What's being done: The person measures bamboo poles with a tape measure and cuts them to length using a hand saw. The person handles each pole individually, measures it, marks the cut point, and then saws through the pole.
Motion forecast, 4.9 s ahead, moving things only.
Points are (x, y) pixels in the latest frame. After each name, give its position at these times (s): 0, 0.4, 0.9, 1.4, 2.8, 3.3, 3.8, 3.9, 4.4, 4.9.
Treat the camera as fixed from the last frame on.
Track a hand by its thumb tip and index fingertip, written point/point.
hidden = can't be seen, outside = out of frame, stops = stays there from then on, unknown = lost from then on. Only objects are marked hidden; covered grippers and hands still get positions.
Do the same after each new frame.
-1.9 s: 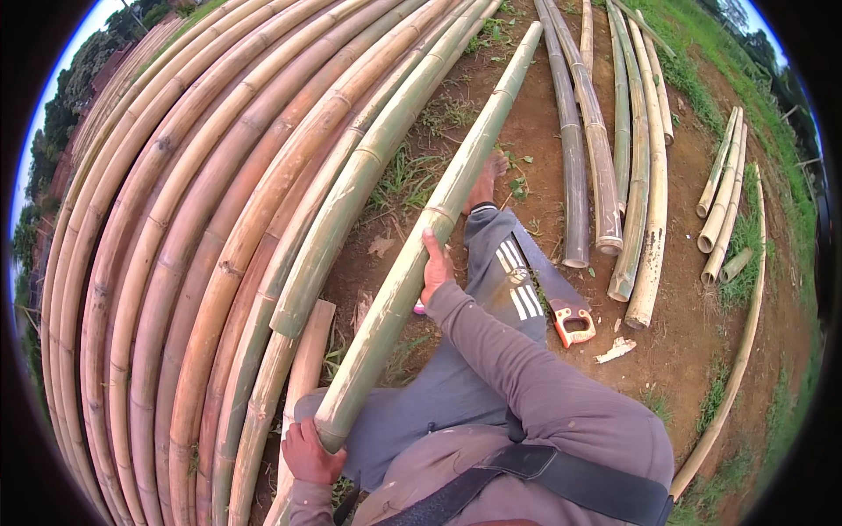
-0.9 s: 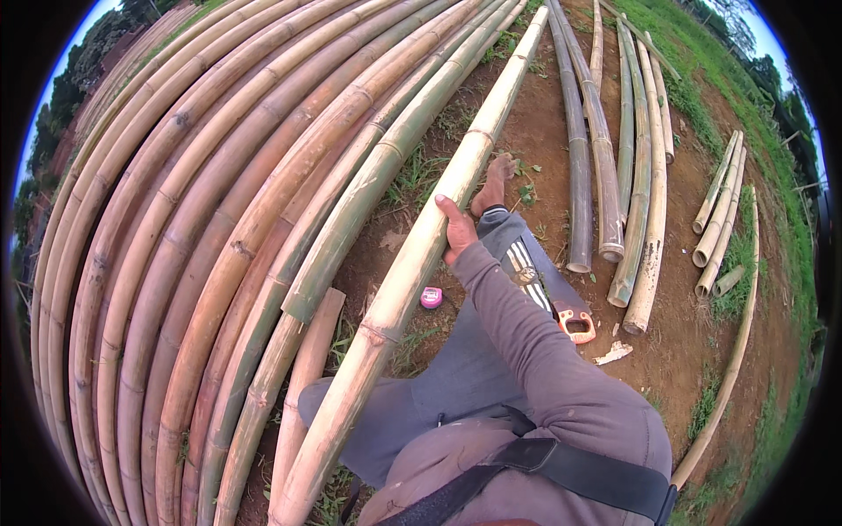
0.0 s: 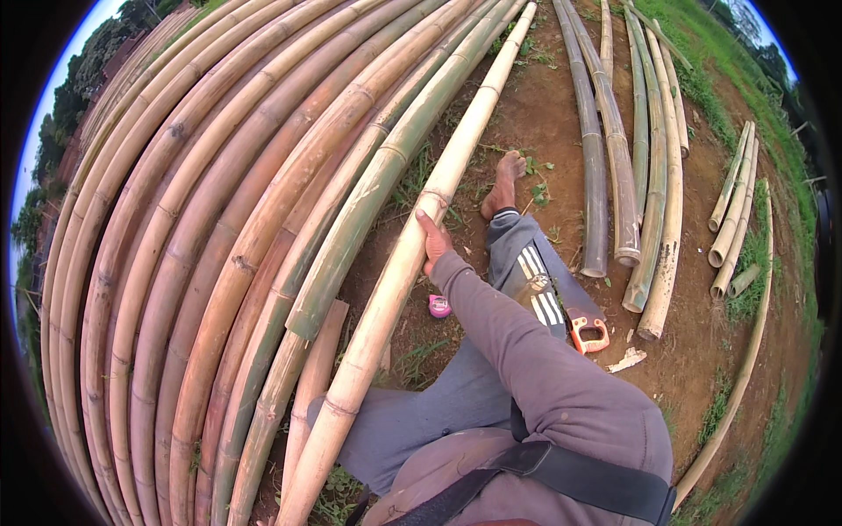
pale yellow and green cut bamboo pole: (428, 217) (433, 193) (408, 177) (332, 251) (431, 158) (410, 184) (476, 236) (489, 250) (662, 292) (778, 338)
left hand: (272, 500)/(272, 501) (280, 491)/(284, 487) (315, 354)/(319, 355) (330, 343)/(316, 349) (320, 334)/(309, 337) (253, 427)/(250, 421) (237, 444)/(235, 438) (236, 446)/(236, 438) (231, 457)/(237, 443) (655, 429)/(671, 371)
right hand: (414, 215)/(418, 214) (433, 180)/(438, 183) (396, 199)/(437, 189) (403, 183)/(445, 173) (399, 190)/(417, 191) (389, 228)/(389, 233) (382, 297)/(372, 300) (386, 314)/(377, 313) (521, 272)/(495, 266) (674, 325)/(651, 296)

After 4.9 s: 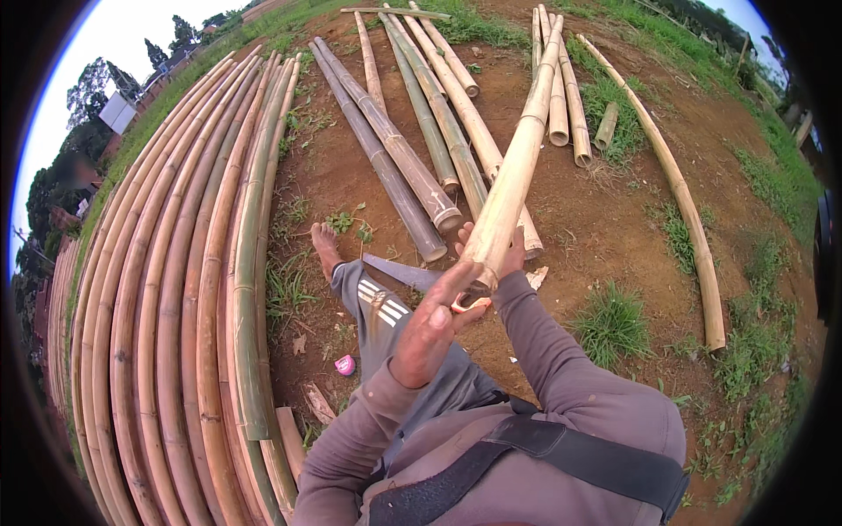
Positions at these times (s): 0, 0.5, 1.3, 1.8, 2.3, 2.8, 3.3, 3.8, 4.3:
pale yellow and green cut bamboo pole: (522, 151) (622, 120) stops
green and yellow cut bamboo pole: (249, 263) (249, 263) (210, 322) (256, 363) (284, 333) (313, 291) (396, 214) (479, 248) (452, 234)
left hand: (445, 347)/(451, 287) (338, 388)/(312, 368) (303, 470)/(269, 465) outside outside (319, 503)/(324, 499) (390, 479)/(354, 398) (370, 429)/(352, 415) (365, 436)/(354, 432)
right hand: (513, 231)/(480, 229) (450, 321)/(454, 321) (325, 374)/(334, 362) (292, 342)/(293, 355) (301, 319)/(305, 327) (344, 268)/(354, 268) (426, 256)/(404, 286) (535, 352)/(535, 313) (509, 332)/(504, 306)

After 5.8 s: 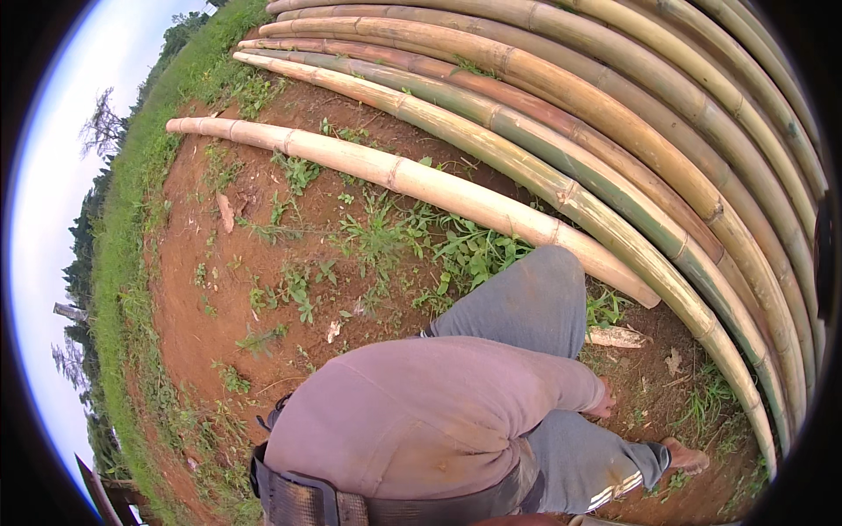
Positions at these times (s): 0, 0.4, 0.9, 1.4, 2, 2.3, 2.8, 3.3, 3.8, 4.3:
hand saw with orange handle: hidden hidden (696, 450) (637, 402) stops
pink and teal tape measure: hidden hidden (604, 350) (608, 346) (582, 324) (589, 370) (567, 291) (551, 263) (560, 289) (554, 286)
left hand: (590, 412)/(599, 411) (587, 409)/(603, 401) (611, 320)/(610, 321) (594, 343)/(604, 325) (587, 287)/(589, 292) (372, 99)/(383, 101) (392, 107)/(402, 111) (368, 99)/(376, 98) (379, 118)/(384, 123) (307, 87)/(310, 95)
right hand: (543, 468)/(546, 480) (533, 502)/(526, 511) (662, 430)/(659, 437) (617, 346)/(609, 330) (569, 340)/(603, 305) (603, 386)/(614, 358) (579, 319)/(587, 300) (564, 292)/(570, 274) (567, 314)/(571, 300) (587, 344)/(593, 322)

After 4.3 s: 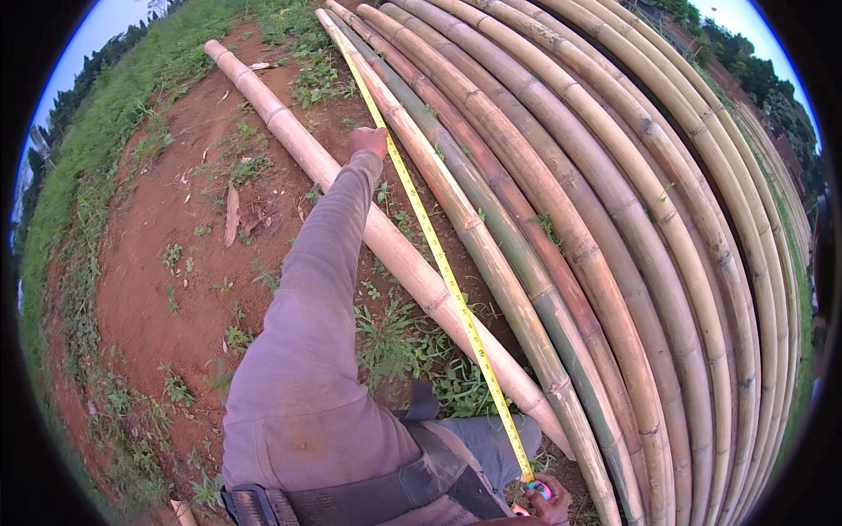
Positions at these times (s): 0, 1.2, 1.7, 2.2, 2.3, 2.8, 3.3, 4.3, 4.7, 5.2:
hand saw with orange handle: (520, 509) (520, 509) (520, 509) (520, 509) (520, 509) (520, 509) (520, 509) (520, 509) (520, 509) (524, 525)
pink and teal tape measure: (538, 490) (428, 147) (417, 132) (419, 133) (418, 132) (420, 130) (446, 161) (533, 353) (527, 345) (522, 325)
left hand: (382, 132)/(379, 141) (349, 246)/(335, 218) (350, 250)/(336, 220) unknown
right hand: (522, 494)/(530, 478) (419, 133)/(421, 137) (408, 117)/(411, 122) (409, 118)/(413, 123) (408, 119)/(412, 123) (409, 117)/(413, 122) (434, 150)/(441, 154) (526, 356)/(541, 344) (535, 378)/(553, 373) (509, 493)/(505, 507)

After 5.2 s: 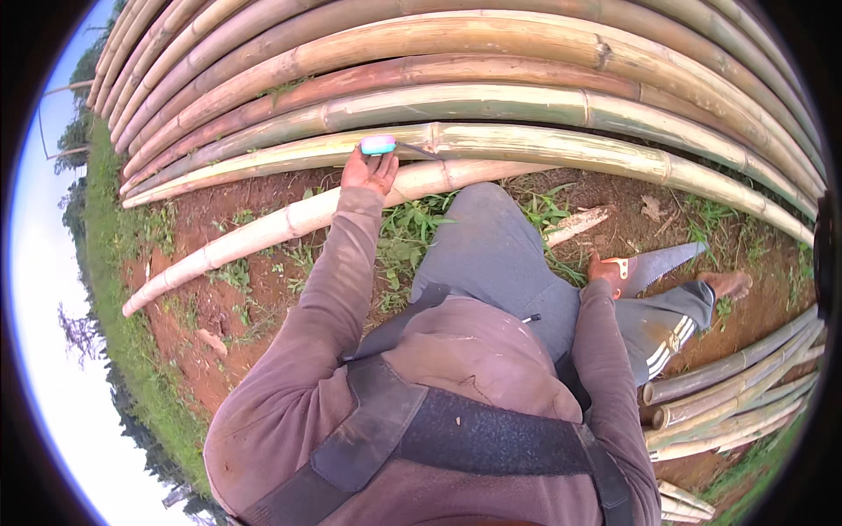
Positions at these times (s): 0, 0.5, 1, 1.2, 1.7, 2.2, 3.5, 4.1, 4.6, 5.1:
hand saw with orange handle: (641, 270) (671, 267) (349, 90) (246, 138) (223, 151) (191, 188) (246, 47) (556, 296) stops
pink and teal tape measure: (378, 145) (402, 141) (414, 131) (415, 129) (415, 131) (412, 133) (415, 136) (363, 149) (300, 186) (347, 197)
left hand: (355, 145)/(366, 143) (375, 145)/(388, 141) (391, 136)/(401, 140) (393, 134)/(402, 140) (393, 134)/(407, 142) (391, 136)/(403, 143) (393, 139)/(402, 145) (333, 149)/(339, 148) (272, 187)/(276, 181) (321, 193)/(319, 188)
right hand: (591, 252)/(607, 267) (675, 251)/(669, 254) (498, 27)/outside (329, 22)/(274, 33) (275, 12)/(240, 40) (239, 52)/(218, 68) outside (628, 224)/(648, 227) (415, 200)/(422, 167) (372, 232)/(372, 180)

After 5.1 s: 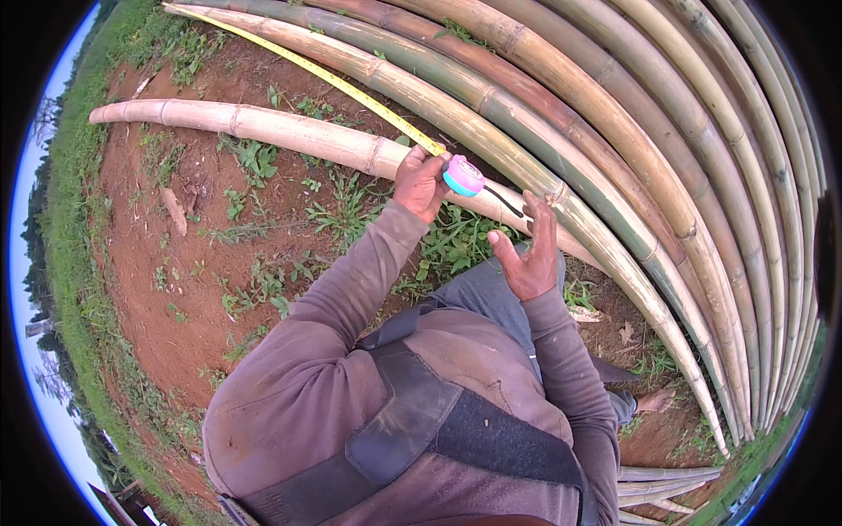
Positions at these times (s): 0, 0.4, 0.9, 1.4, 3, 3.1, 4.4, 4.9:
pink and teal tape measure: (463, 176) (547, 268) (575, 301) (579, 246) (667, 328) (669, 333) (656, 317) (645, 310)
left hand: (443, 153)/(441, 145) (443, 165)/(446, 167) (445, 153)/(455, 154) (437, 119)/(433, 116) (456, 96)/(451, 77) (508, 116)/(507, 90) (653, 318)/(656, 284) (640, 310)/(643, 274)
right hand: (490, 235)/(522, 195) (533, 274)/(545, 241) (568, 302)/(574, 280) (572, 244)/(577, 227) (660, 329)/(667, 328) (660, 328)/(667, 327) (661, 323)/(674, 319) (650, 316)/(659, 313)

